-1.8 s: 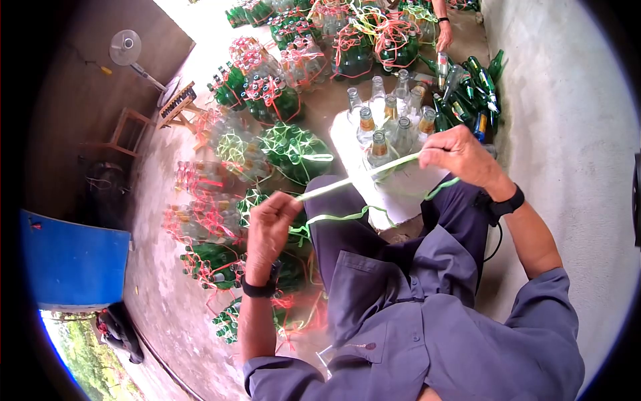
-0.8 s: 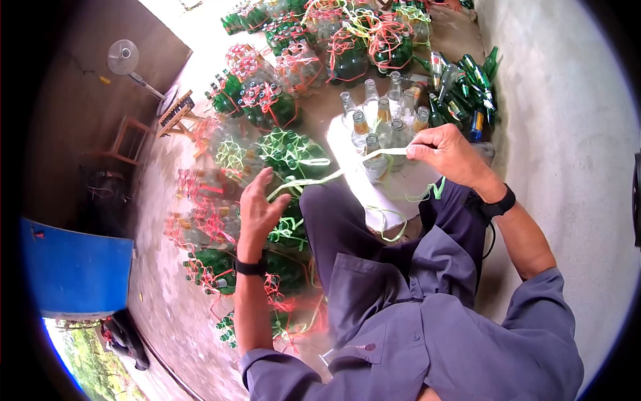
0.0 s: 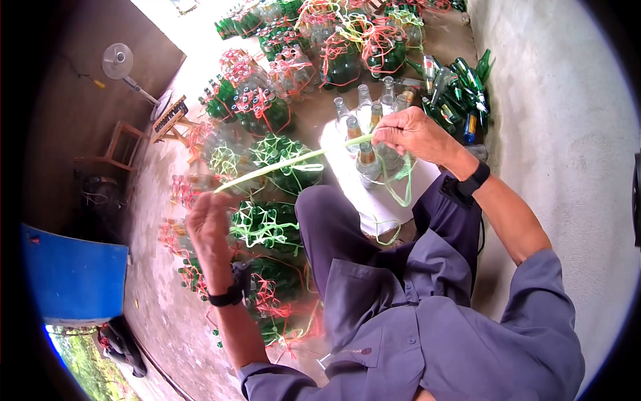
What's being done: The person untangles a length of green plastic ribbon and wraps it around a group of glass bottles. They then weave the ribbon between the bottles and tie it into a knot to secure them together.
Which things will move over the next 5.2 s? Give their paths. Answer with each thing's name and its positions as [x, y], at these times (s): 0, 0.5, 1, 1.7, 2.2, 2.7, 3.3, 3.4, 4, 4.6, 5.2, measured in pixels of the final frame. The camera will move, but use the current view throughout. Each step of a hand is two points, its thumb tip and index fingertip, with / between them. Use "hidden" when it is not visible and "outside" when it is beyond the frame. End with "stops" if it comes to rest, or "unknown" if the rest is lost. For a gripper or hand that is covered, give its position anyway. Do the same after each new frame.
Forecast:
green plastic ribbon: [298, 158] [239, 175] [254, 149] [339, 111] [378, 129] [381, 135] [380, 97] [367, 79] [412, 121] [357, 183] [361, 192]
left hand: [217, 192]/[228, 197] [135, 240]/[143, 237] [160, 246]/[169, 245] [270, 170]/[258, 148] [361, 139]/[362, 155] [311, 151]/[310, 162] [286, 125]/[288, 134] [278, 110]/[283, 119] [343, 153]/[344, 160] [355, 176]/[357, 175] [357, 183]/[359, 184]
right hand: [376, 134]/[377, 142] [346, 127]/[341, 129] [345, 84]/[344, 88] [374, 70]/[373, 77] [405, 114]/[410, 118] [440, 123]/[444, 129] [461, 78]/[467, 87] [451, 67]/[456, 78] [419, 131]/[419, 133] [419, 132]/[421, 137] [421, 154]/[421, 156]

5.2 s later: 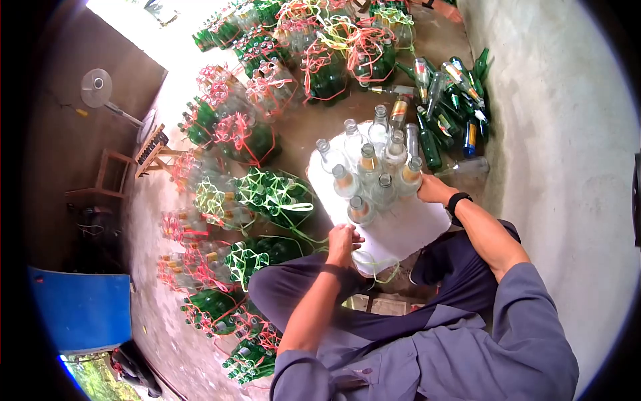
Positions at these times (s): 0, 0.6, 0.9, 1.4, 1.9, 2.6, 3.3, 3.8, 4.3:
green plastic ribbon: [356, 233] [361, 231] [365, 232] [375, 236] [407, 214] [394, 223] [382, 228] [370, 236] [371, 237]
left hand: [351, 225]/[353, 225] [354, 219]/[355, 220] [356, 223]/[360, 224] [365, 229]/[369, 228] [365, 226]/[370, 226] [354, 227]/[358, 228] [369, 233]/[375, 232] [371, 232]/[371, 236] [370, 232]/[371, 237]
right hand: [420, 183]/[419, 184] [421, 213]/[416, 207] [422, 218]/[422, 215] [418, 232]/[418, 228] [407, 244]/[411, 241] [380, 252]/[385, 251] [362, 256]/[363, 262] [366, 225]/[378, 216] [350, 211]/[365, 206]

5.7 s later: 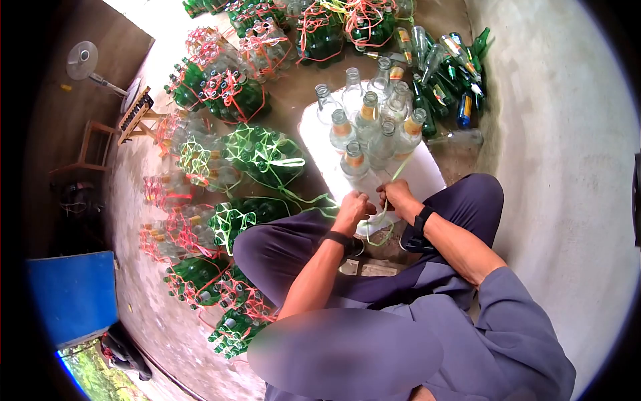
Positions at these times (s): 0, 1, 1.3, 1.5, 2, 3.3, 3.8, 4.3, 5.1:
green plastic ribbon: [385, 195] [371, 196] [375, 193] [378, 191] [372, 192] [363, 183] stops
left hand: [374, 200]/[372, 203] [359, 189]/[364, 190] [366, 190]/[367, 189] [371, 193]/[370, 191] [363, 194]/[363, 193] [349, 190]/[348, 189] [347, 182]/[349, 184] [357, 187]/[358, 190] [332, 176]/[328, 177]
right hand: [384, 180]/[379, 186] [364, 196]/[363, 205] [361, 201]/[359, 210] [359, 214]/[358, 216] [378, 202]/[377, 198] [369, 182]/[371, 186] [372, 179]/[377, 184] [374, 181]/[373, 181] [373, 179]/[378, 184]

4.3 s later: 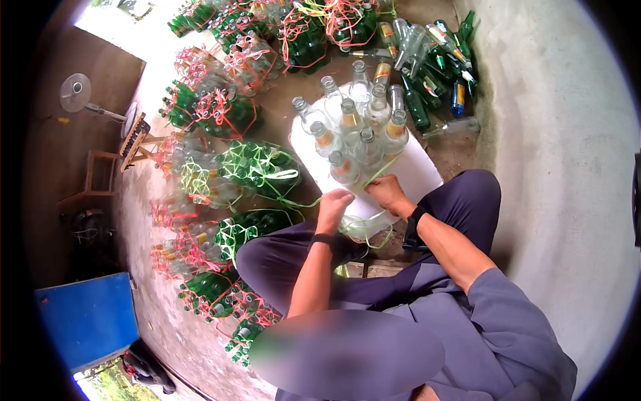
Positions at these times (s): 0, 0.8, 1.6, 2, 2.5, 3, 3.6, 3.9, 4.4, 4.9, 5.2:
left hand: [351, 193]/[352, 195] [323, 185]/[320, 185] [357, 190]/[362, 195] [359, 194]/[356, 198] [358, 193]/[356, 189] [361, 193]/[356, 196] [345, 194]/[353, 198] [320, 187]/[324, 185] [312, 184]/[317, 187] [326, 187]/[332, 184] [346, 197]/[345, 198]
right hand: [366, 185]/[366, 185] [365, 183]/[370, 188] [362, 192]/[368, 198] [363, 192]/[368, 199] [360, 191]/[367, 195] [363, 190]/[362, 195] [360, 196]/[356, 197] [360, 194]/[369, 198] [361, 193]/[366, 198] [361, 188]/[366, 193] [362, 188]/[373, 190]

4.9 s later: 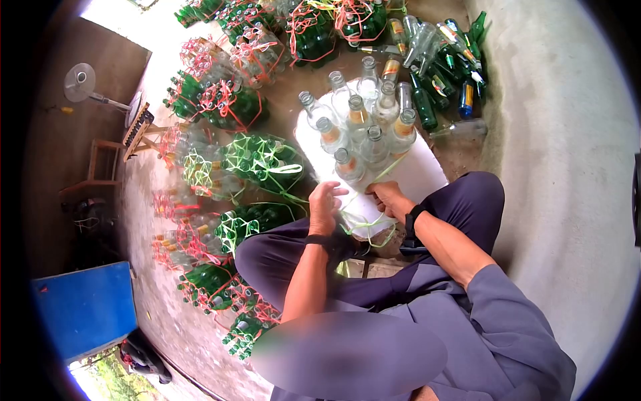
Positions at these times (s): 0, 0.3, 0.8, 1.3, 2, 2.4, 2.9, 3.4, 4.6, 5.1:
left hand: [330, 184]/[336, 181] [350, 195]/[349, 195] [328, 175]/[328, 173] [323, 175]/[322, 175] [287, 167]/[277, 167] [312, 163]/[313, 161] [343, 182]/[343, 185] [348, 183]/[347, 187] stops
right hand: [366, 186]/[371, 191] [366, 186]/[378, 189] [359, 189]/[365, 192] [370, 182]/[375, 189] [370, 183]/[376, 189] [371, 184]/[377, 190] [371, 185]/[376, 191] [375, 183]/[378, 189] [359, 189]/[356, 190] [353, 191]/[350, 192]

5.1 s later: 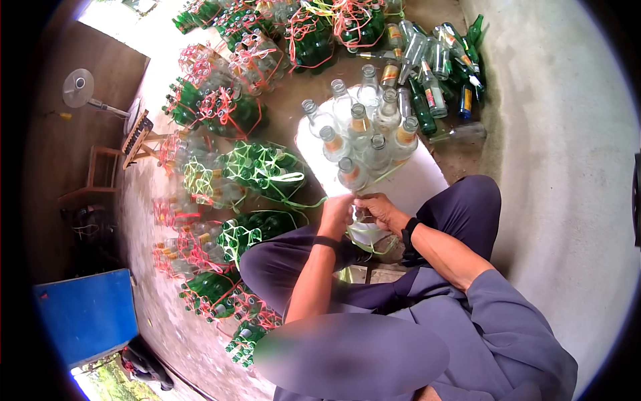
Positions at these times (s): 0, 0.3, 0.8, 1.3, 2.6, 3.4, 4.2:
right hand: [356, 199]/[352, 200] [358, 197]/[358, 205] [359, 209]/[359, 213] [356, 206]/[362, 210] [357, 192]/[358, 196] stops

